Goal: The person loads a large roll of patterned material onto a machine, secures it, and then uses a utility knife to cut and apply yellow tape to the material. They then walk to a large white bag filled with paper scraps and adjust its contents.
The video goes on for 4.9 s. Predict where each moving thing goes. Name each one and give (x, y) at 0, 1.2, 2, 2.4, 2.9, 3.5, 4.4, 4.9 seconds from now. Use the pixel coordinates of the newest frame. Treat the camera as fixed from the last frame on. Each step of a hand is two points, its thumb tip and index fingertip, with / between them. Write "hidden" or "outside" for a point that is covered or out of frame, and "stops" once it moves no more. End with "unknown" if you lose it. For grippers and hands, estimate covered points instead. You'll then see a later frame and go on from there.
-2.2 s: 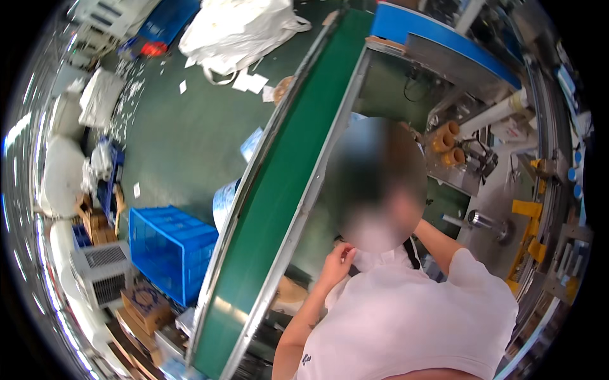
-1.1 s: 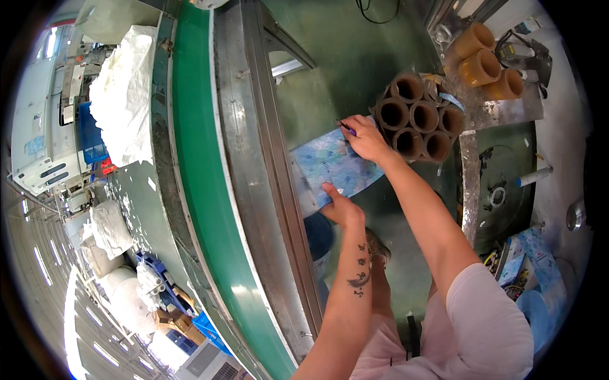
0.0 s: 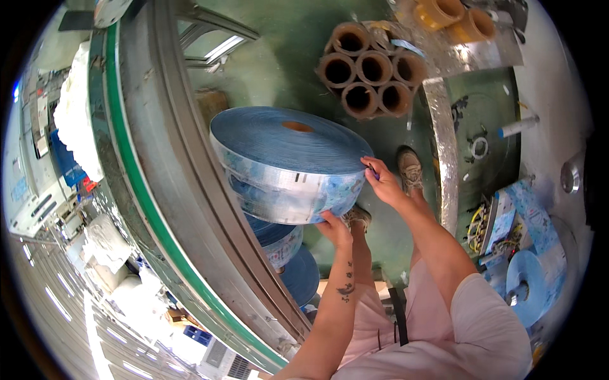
large roll of blue floral film: (290, 165) (285, 150) (302, 169) (325, 192) (351, 215) (369, 229) (410, 276) (491, 324)
purple utility knife: (373, 172) (337, 177) (357, 197) (386, 222) (409, 249) (402, 214) hidden hidden
strip of yellow tape: hidden hidden hidden hidden hidden hidden (407, 199) (499, 227)
left hand: (321, 212)/(312, 203) (227, 204)/(237, 187) (283, 220)/(282, 212) (303, 248)/(299, 242) (347, 246)/(325, 247) (340, 258)/(349, 249) (355, 274)/(368, 266) (427, 288)/(425, 270)
right hand: (366, 172)/(362, 159) (337, 179)/(333, 163) (358, 200)/(353, 181) (381, 225)/(378, 214) (402, 246)/(401, 242) (398, 211)/(401, 215) (426, 255)/(415, 261) (472, 272)/(455, 275)

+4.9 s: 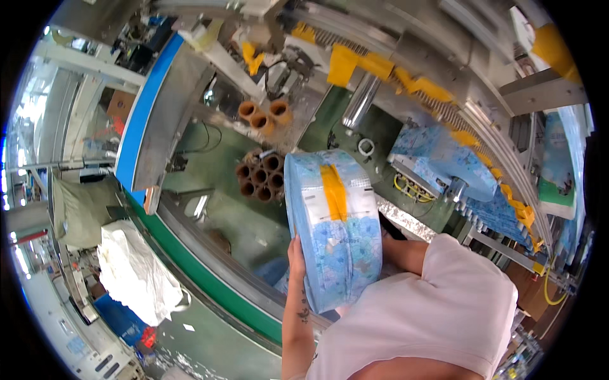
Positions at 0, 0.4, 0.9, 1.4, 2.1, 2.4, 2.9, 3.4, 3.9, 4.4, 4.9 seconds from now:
large roll of blue floral film: (333, 230) (320, 206) (325, 216) (309, 186) (317, 162) (322, 158) (329, 141) (334, 124) (470, 150) (414, 103) (409, 99)
purple utility knife: hidden hidden (325, 177) (328, 155) (355, 152) (361, 148) hidden hidden hidden (419, 124) (406, 115)
strip of yellow tape: (333, 192) (290, 159) (254, 209) (243, 163) (258, 127) (268, 124) (276, 106) (290, 94) (324, 86) (358, 80) (389, 76)
left hand: (297, 240)/(305, 237) (313, 228)/(320, 225) (306, 230)/(312, 228) (287, 208)/(292, 209) (285, 188)/(289, 187) (295, 173)/(299, 172) (316, 157)/(319, 157) (342, 143)/(344, 144) (362, 128)/(362, 128) (299, 116)/(300, 111) (318, 105)/(316, 97)
right hand: (353, 220)/(345, 230) (341, 183)/(342, 193) (326, 182)/(332, 184) (323, 156)/(321, 149) (352, 149)/(354, 148) (356, 148)/(357, 149) (367, 133)/(370, 133) (400, 165)/(401, 152) (377, 153)/(388, 137) (413, 126)/(421, 120) (398, 122)/(423, 120)

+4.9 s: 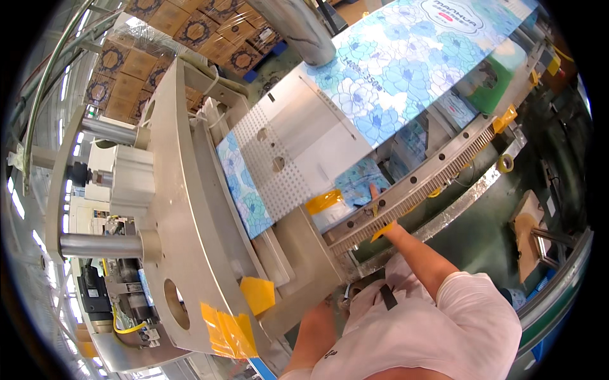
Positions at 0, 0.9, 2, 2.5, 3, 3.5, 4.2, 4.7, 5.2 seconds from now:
large roll of blue floral film: (350, 190) (348, 189) (349, 208) (346, 212) (342, 211) (345, 209) (348, 216) (353, 194) (345, 212)
purple utility knife: (362, 203) hidden hidden hidden (333, 206) (337, 207) (392, 208) (427, 208) (485, 251)
strip of yellow tape: (324, 201) (324, 199) hidden hidden hidden hidden hidden hidden (465, 251)
left hand: (319, 272)/(315, 264) (328, 233)/(316, 221) (344, 222)/(331, 213) (341, 224)/(328, 211) (333, 221)/(330, 211) (343, 220)/(333, 211) (339, 224)/(331, 213) (353, 221)/(344, 207) (451, 261)/(459, 209)
right hand: (364, 212)/(372, 188) (350, 212)/(343, 201) (338, 203)/(331, 200) (332, 192)/(319, 187) (335, 200)/(328, 198) (335, 202)/(328, 199) (325, 190)/(317, 173) (414, 197)/(414, 195) (473, 249)/(467, 247)

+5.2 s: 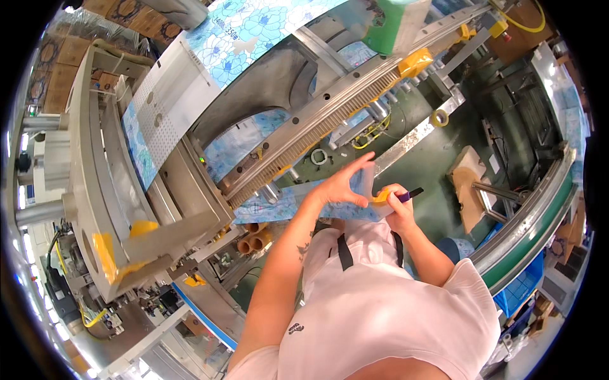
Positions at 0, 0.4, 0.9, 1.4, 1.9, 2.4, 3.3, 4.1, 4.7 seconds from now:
purple utility knife: (405, 197) (428, 192) (410, 181) (414, 172) (405, 204) (412, 204) (396, 201) (385, 202) (390, 204)
strip of yellow tape: (382, 197) (386, 208) (361, 222) (368, 213) (372, 217) (372, 226) (364, 228) (361, 220) (355, 226)
left hand: (367, 207)/(372, 154) (368, 208)/(368, 205) (343, 220)/(345, 218) (347, 220)/(348, 217) (371, 234)/(367, 207) (373, 230)/(363, 230) (364, 233)/(360, 227) (355, 213)/(352, 211) (346, 220)/(344, 219)
right hand: (390, 194)/(384, 193) (426, 194)/(410, 191) (379, 202)/(367, 187) (384, 186)/(388, 187) (376, 222)/(376, 215) (378, 225)/(383, 221) (371, 223)/(366, 219) (366, 220)/(374, 218) (362, 225)/(363, 220)

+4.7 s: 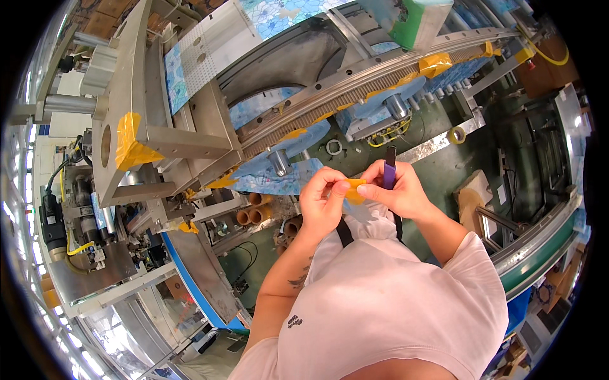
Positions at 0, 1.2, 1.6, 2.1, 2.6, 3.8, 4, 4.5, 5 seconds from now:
purple utility knife: (389, 175) (386, 168) (408, 162) (433, 156) (409, 178) (355, 174) (337, 178) (337, 178) (342, 173)
strip of yellow tape: (354, 190) (348, 192) (378, 177) (403, 171) (385, 207) (344, 190) (327, 183) stops
left hand: (347, 182)/(344, 183) (330, 187)/(334, 169) (355, 212)/(356, 158) (372, 190)/(376, 185) (369, 234)/(367, 239) (335, 217)/(335, 215) (334, 206)/(329, 203) (331, 191)/(329, 191) (322, 198)/(324, 198)
right hand: (360, 189)/(363, 186) (363, 185)/(365, 184) (395, 165)/(393, 165) (427, 146)/(425, 151) (397, 172)/(399, 178) (350, 175)/(351, 176) (333, 178)/(334, 178) (333, 174)/(333, 176) (337, 169)/(337, 172)

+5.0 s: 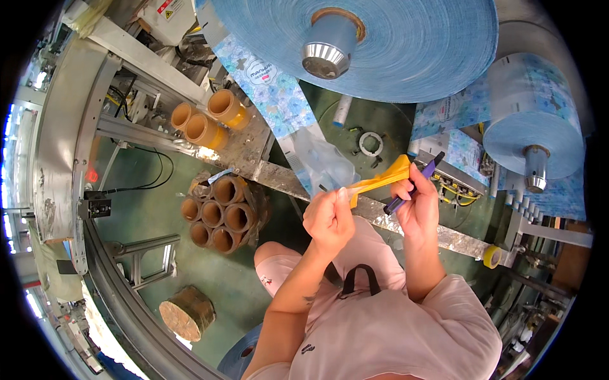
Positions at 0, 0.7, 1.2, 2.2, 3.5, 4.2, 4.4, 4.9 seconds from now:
purple utility knife: (418, 180) (417, 182) (413, 219) (367, 172) (358, 175) (400, 180) (375, 192) (360, 195)
strip of yellow tape: (381, 178) (363, 180) (367, 192) (328, 185) (307, 169) (291, 163) (295, 166) (305, 174)
left hand: (341, 192)/(341, 195) (293, 196)/(294, 193) (354, 201)/(340, 184) (317, 189)/(319, 183) (312, 198)/(306, 178) (316, 200)/(290, 173) (318, 203)/(295, 178) (320, 210)/(302, 185)
right hand: (414, 166)/(410, 171) (407, 172)/(406, 173) (384, 207)/(385, 203) (339, 182)/(346, 184) (332, 185)/(335, 184) (400, 190)/(397, 175) (393, 195)/(387, 180) (396, 197)/(384, 182)

